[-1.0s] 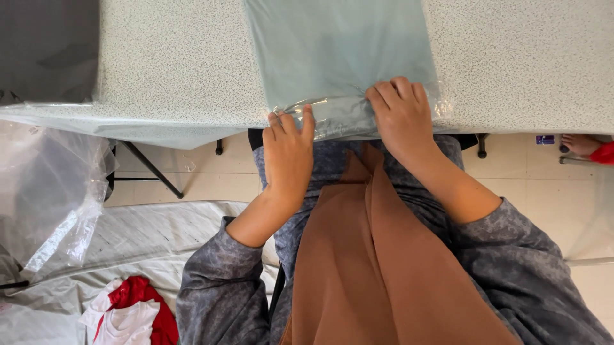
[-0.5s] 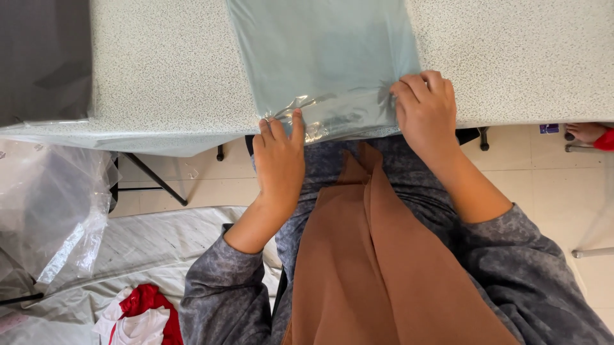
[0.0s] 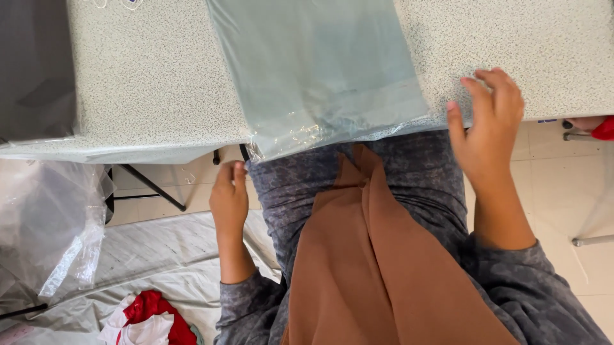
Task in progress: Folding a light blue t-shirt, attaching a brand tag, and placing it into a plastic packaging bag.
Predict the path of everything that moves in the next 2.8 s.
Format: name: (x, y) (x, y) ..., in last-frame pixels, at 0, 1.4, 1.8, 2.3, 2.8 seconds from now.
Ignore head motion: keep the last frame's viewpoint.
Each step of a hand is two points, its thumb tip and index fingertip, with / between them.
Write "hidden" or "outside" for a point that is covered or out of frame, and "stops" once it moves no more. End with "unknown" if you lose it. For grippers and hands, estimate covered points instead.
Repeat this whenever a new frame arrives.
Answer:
light blue t-shirt in clear plastic bag: (319, 65) (294, 128) (261, 144) outside outside
left hand: (241, 167)/(244, 168) (249, 186)/(264, 170) (187, 220)/(170, 167) outside (3, 79)/outside
right hand: (452, 101)/(460, 82) (451, 101)/(392, 108) (312, 105)/(300, 81) (31, 63)/(38, 29) (252, 170)/(235, 169)

